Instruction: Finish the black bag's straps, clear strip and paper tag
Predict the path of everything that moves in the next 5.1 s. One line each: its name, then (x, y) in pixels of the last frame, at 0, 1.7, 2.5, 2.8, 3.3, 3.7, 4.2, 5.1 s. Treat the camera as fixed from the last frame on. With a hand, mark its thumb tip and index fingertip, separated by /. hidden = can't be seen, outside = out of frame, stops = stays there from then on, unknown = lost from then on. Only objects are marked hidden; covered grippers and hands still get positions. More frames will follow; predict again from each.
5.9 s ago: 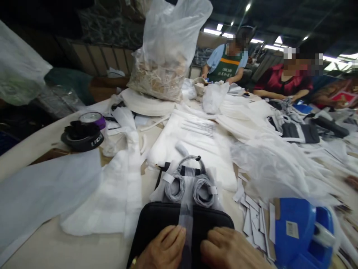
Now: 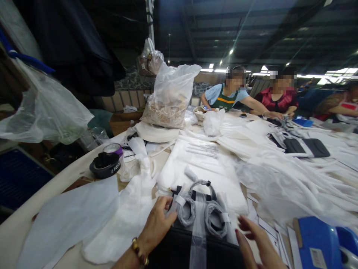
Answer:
black bag with wrapped straps: (196, 239) (191, 244) (203, 247) (200, 241) (202, 246) (202, 248) (196, 238) (200, 248)

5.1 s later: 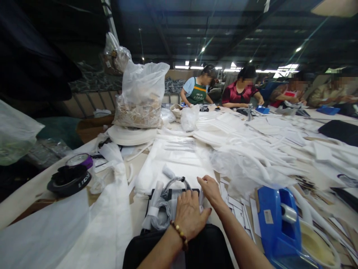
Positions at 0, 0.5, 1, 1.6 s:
black bag with wrapped straps: (176, 238) (179, 239) (173, 233) (174, 228)
left hand: (202, 204)/(197, 195) (149, 220)/(150, 211) (158, 197)/(154, 196) (156, 193)/(153, 187)
right hand: (199, 177)/(200, 183) (223, 232)/(216, 226) (208, 215)/(206, 206) (200, 212)/(205, 197)

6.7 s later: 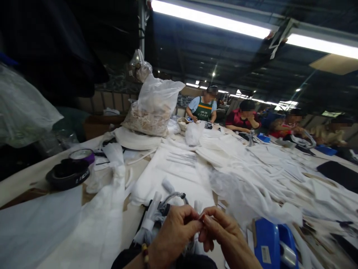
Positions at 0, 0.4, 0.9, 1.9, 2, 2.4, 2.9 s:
black bag with wrapped straps: (162, 247) (162, 247) (162, 247) (162, 247) (162, 247) (162, 247) (179, 236)
brown paper tag with string: (201, 223) (208, 228) (226, 229) (225, 242) (225, 238) (220, 226) (218, 227)
left hand: (206, 224)/(202, 228) (209, 221)/(204, 227) (231, 218)/(228, 233) (234, 207)/(231, 215) (231, 206)/(230, 213) (220, 198)/(219, 205) (183, 205)/(187, 213)
right hand: (206, 216)/(202, 222) (212, 230)/(209, 226) (231, 227)/(228, 221) (215, 231)/(210, 231) (216, 232)/(211, 227) (223, 206)/(218, 211) (201, 196)/(200, 200)

